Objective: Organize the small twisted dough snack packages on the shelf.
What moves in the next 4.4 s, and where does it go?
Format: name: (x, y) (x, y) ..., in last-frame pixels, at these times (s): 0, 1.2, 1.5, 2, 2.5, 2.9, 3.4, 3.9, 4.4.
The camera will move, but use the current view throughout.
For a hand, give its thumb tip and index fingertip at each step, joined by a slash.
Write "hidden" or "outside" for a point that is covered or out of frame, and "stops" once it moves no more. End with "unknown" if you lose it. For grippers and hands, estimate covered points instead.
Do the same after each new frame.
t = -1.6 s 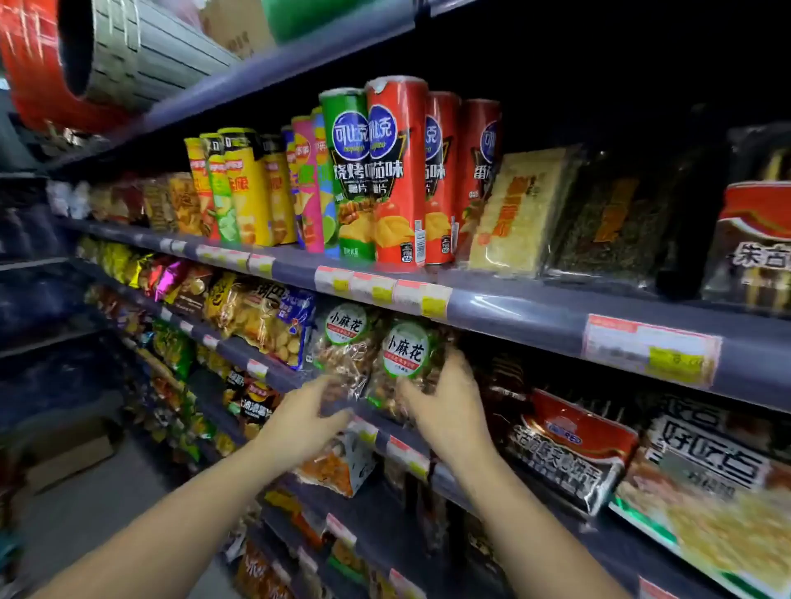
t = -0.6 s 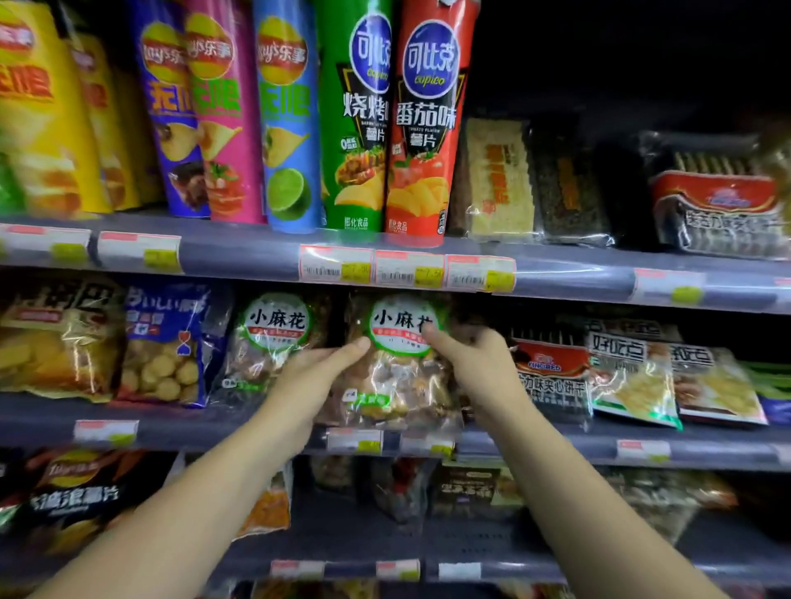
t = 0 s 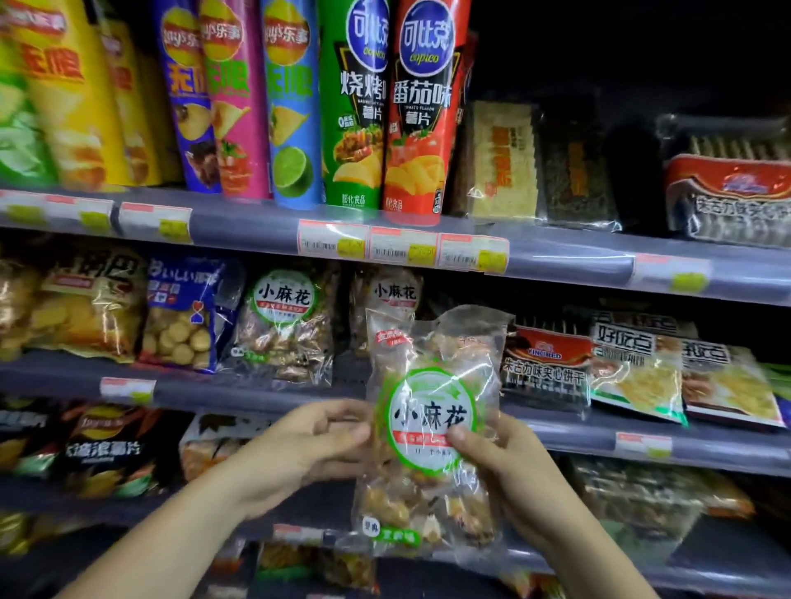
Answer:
clear bag of twisted dough snacks with green label: (430, 432) (410, 370) (391, 324) (389, 329) stops
clear bag of twisted dough snacks with green label: (284, 319) (284, 319) (284, 319) (284, 319) (285, 316) (274, 308) (243, 393) (215, 426) (238, 445)
left hand: (377, 438)/(382, 416) (411, 394)/(397, 366) (384, 333)/(355, 298) (367, 345)/(343, 309) (272, 325)/(245, 301) (239, 310)/(223, 284) (195, 393)/(208, 372) (141, 331)/(182, 314) (170, 315)/(185, 331)
right hand: (442, 438)/(433, 421) (427, 361)/(423, 358) (402, 330)/(436, 303) (411, 339)/(438, 305) (284, 361)/(306, 341) (279, 328)/(304, 312) (234, 402)/(263, 381) (215, 428)/(239, 401) (207, 458)/(256, 414)

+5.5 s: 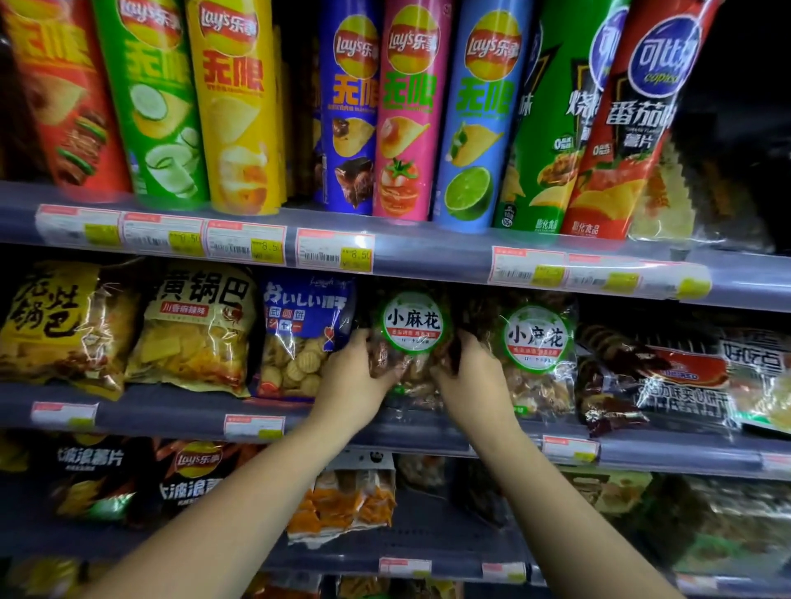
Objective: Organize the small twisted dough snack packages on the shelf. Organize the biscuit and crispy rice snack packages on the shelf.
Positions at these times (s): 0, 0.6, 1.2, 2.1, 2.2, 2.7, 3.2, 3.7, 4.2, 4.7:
blue bag of round biscuits: (303, 337) (303, 337) (293, 380) (327, 456) (321, 401) (304, 338) (291, 320) stops
pale yellow bag of crab roe rice crisps: (195, 327) (195, 327) (195, 327) (195, 327) (195, 327) (195, 327) (201, 327) (191, 328) (179, 325) (178, 430)
left hand: (405, 369)/(379, 335) (283, 352)/(264, 326) (290, 369)/(292, 355) (258, 338)/(278, 349) (252, 329)/(266, 340) (278, 357)/(275, 335) (155, 335)/(141, 290) (126, 324)/(129, 290) (83, 312)/(92, 287) (57, 443)/(137, 395)
right hand: (437, 369)/(451, 339) (305, 341)/(332, 328) (289, 384)/(296, 376) (343, 482)/(332, 446) (326, 426)/(332, 395) (309, 352)/(336, 334) (186, 322)/(224, 310) (156, 302)/(216, 316) (142, 292)/(208, 304) (140, 444)/(202, 416)

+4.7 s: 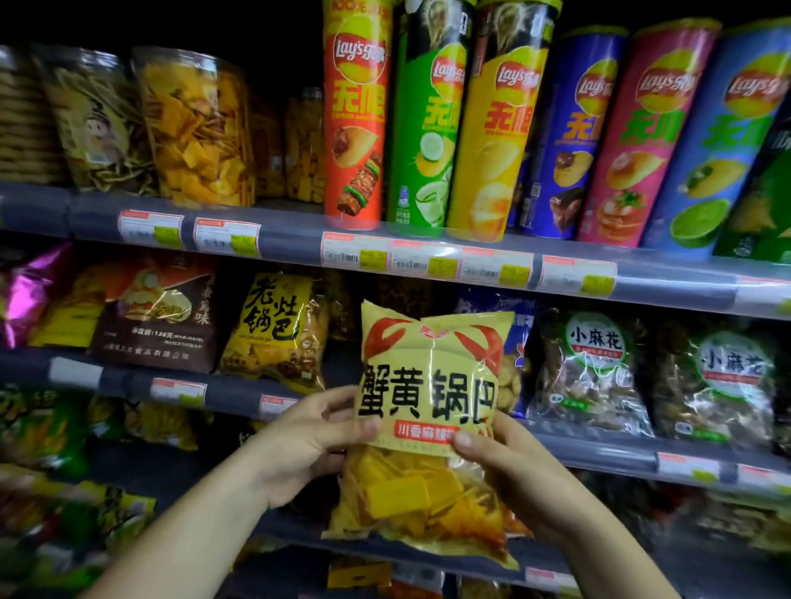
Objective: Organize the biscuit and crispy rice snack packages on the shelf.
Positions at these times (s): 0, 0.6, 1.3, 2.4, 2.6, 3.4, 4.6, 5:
pale yellow bag of crab roe rice crisps: (426, 432) (462, 486) (429, 449) (392, 337) (391, 338) (402, 339) stops
yellow bag of Lao Zao rice crisps: (277, 327) (277, 327) (277, 327) (277, 327) (277, 327) (277, 315) (249, 428) (262, 446)
left hand: (389, 439)/(390, 399) (403, 347)/(424, 362) (333, 325)/(370, 351) (372, 355)/(350, 324) (366, 361)/(351, 322) (243, 305)/(232, 286) (182, 347)/(205, 344) (192, 330)/(225, 336)
right hand: (441, 446)/(435, 421) (495, 532)/(469, 456) (443, 469)/(443, 423) (403, 356)/(431, 345) (406, 357)/(430, 341) (271, 311)/(309, 304) (239, 452)/(277, 408) (254, 482)/(289, 418)

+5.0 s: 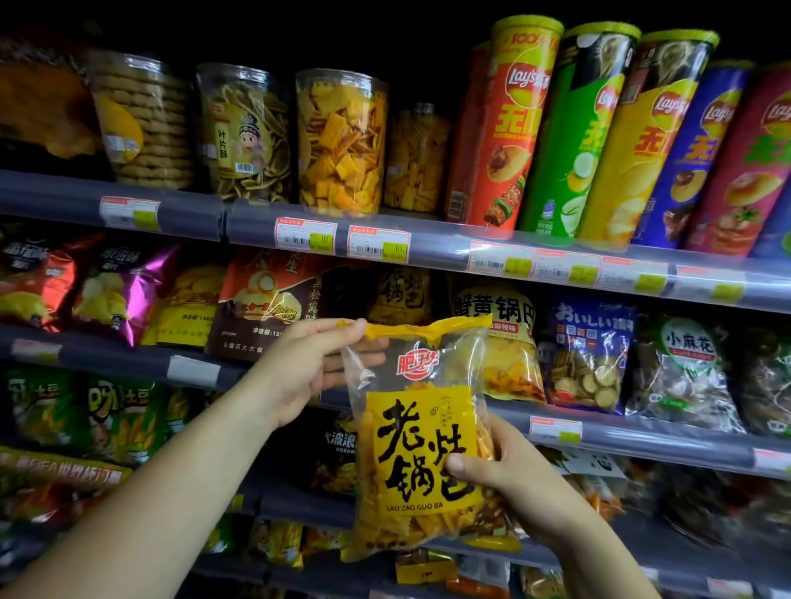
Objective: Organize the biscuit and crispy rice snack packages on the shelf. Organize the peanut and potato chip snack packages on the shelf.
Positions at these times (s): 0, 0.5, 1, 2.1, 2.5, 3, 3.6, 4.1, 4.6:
yellow bag of Lao Zao rice crisps: (420, 438) (417, 432) (405, 396) (387, 324) (394, 326) stops
orange and brown peanut pouch: (266, 305) (266, 305) (266, 305) (266, 305) (270, 311) (262, 310) (237, 384) (234, 399) (261, 405)
left hand: (368, 330)/(377, 336) (343, 323)/(368, 339) (341, 311)/(369, 336) (369, 350)/(357, 321) (245, 306)/(208, 287) (230, 298)/(232, 293) (175, 366)/(197, 351) (165, 315)/(186, 303) (180, 285)/(202, 291)
right hand: (448, 470)/(438, 413) (432, 461)/(433, 410) (419, 400)/(430, 375) (395, 341)/(428, 323) (277, 328)/(298, 305) (281, 304)/(317, 288) (237, 373)/(243, 367) (237, 389)/(239, 386) (263, 398)/(258, 402)

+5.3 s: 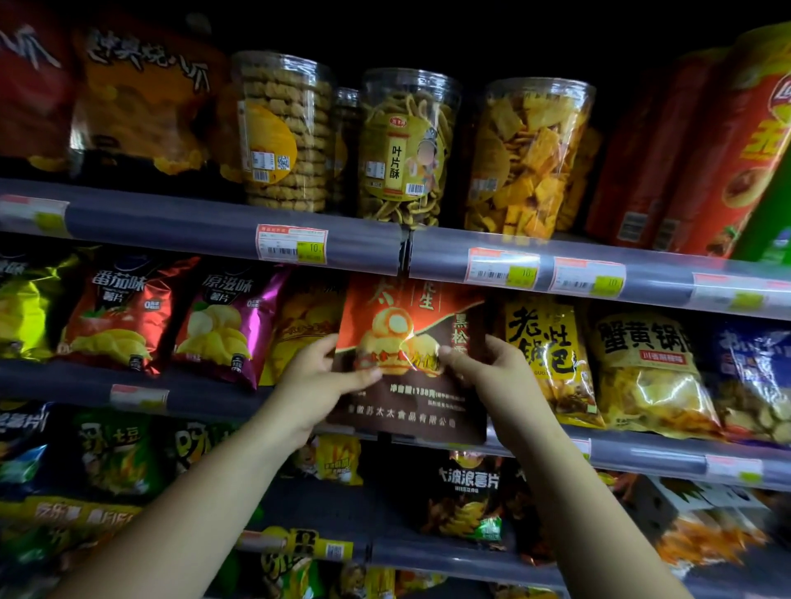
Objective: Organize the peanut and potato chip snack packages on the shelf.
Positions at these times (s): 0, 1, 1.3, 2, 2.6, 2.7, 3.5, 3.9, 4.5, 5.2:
orange and brown peanut pouch: (410, 358) (397, 344) (414, 343) stops
pink bag of original potato chips: (226, 321) (226, 321) (226, 321) (199, 329) (173, 410) (168, 409) (125, 431) (145, 415) (217, 308) (192, 315)
left hand: (380, 379)/(372, 348) (332, 359)/(321, 328) (212, 338)/(193, 318) (158, 320)/(174, 323) (100, 452)/(162, 398) (85, 429)/(154, 382) (87, 327)/(101, 334) (111, 316)/(131, 334) (205, 333)/(198, 306) (92, 308)/(86, 280)
right hand: (438, 355)/(444, 348) (427, 341)/(442, 313) (301, 352)/(314, 323) (209, 334)/(246, 320) (184, 383)/(203, 384) (190, 387)/(201, 385) (150, 406)/(179, 395) (142, 448)/(190, 408) (206, 296)/(273, 285) (184, 296)/(195, 291)

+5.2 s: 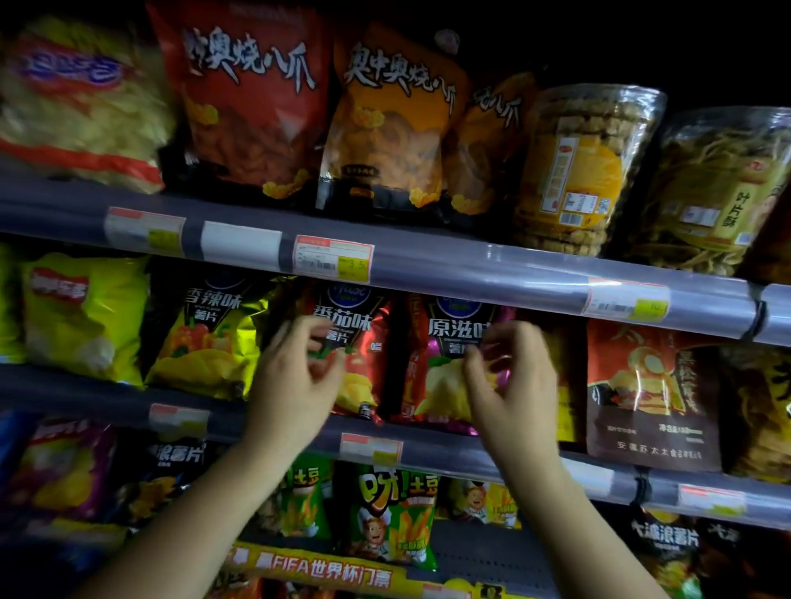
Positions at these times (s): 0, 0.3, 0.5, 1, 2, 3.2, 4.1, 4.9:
red bag of tomato potato chips: (349, 346) (341, 341) (336, 335) (325, 369) (338, 442) (335, 350) (368, 347) (368, 347)
yellow-green bag of spicy potato chips: (213, 336) (213, 336) (213, 336) (213, 336) (213, 336) (213, 336) (229, 338) (235, 372)
left hand: (346, 355)/(332, 323) (329, 363)/(299, 337) (317, 348)/(304, 325) (315, 400)/(297, 352) (258, 367)/(273, 376) (308, 348)/(298, 331) (200, 310)/(176, 273) (173, 360)/(195, 342)
right hand: (471, 350)/(482, 344) (329, 371)/(366, 351) (331, 361)/(363, 337) (337, 378)/(379, 353) (351, 450)/(347, 415) (329, 369)/(367, 352) (252, 328)/(275, 309) (197, 339)/(222, 357)

